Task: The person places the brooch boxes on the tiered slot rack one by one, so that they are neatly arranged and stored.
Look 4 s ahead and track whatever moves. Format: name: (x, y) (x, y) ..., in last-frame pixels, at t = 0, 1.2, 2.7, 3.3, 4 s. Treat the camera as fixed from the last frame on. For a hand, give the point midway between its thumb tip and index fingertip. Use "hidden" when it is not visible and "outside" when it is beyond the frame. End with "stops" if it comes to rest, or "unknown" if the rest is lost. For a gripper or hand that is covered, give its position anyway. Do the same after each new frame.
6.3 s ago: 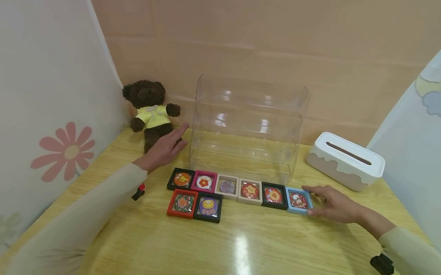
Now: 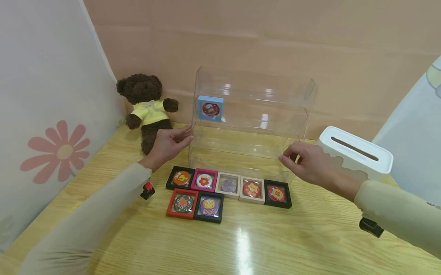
black box with red and yellow brooch: (277, 194) (278, 195) (288, 193) (289, 184) (287, 159)
right hand: (287, 161) (292, 194) (305, 196) (310, 188) (310, 162)

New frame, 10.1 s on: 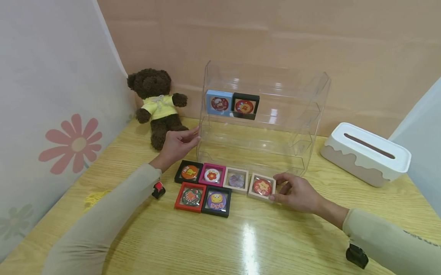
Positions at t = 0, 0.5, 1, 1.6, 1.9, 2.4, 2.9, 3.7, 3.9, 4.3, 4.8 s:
beige box with red star brooch: (263, 187) (266, 188) (268, 186) (275, 178) (281, 169) (287, 149) (288, 130) (285, 104) (282, 102) (276, 102) (272, 108)
right hand: (276, 190) (280, 192) (284, 188) (296, 180) (301, 171) (310, 151) (312, 131) (309, 101) (304, 99) (296, 98) (291, 104)

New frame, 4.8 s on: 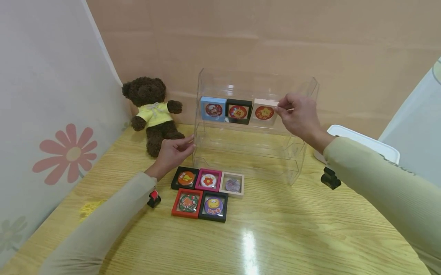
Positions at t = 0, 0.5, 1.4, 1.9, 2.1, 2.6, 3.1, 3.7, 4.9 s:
right hand: (282, 108) (281, 110) (268, 133) (249, 181) (251, 183) (246, 186) (246, 186) (246, 187) (250, 184)

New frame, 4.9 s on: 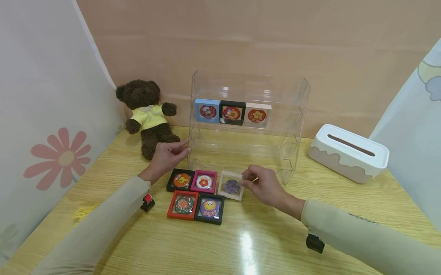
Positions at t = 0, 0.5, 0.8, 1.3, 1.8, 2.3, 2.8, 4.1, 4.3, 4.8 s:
beige box with purple brooch: (232, 186) (237, 174) (244, 164) (264, 144) (282, 126) (291, 111) (294, 100) (289, 108) (288, 109) (284, 113)
right hand: (245, 183) (252, 173) (260, 161) (282, 140) (302, 121) (312, 105) (316, 91) (308, 97) (307, 101) (302, 106)

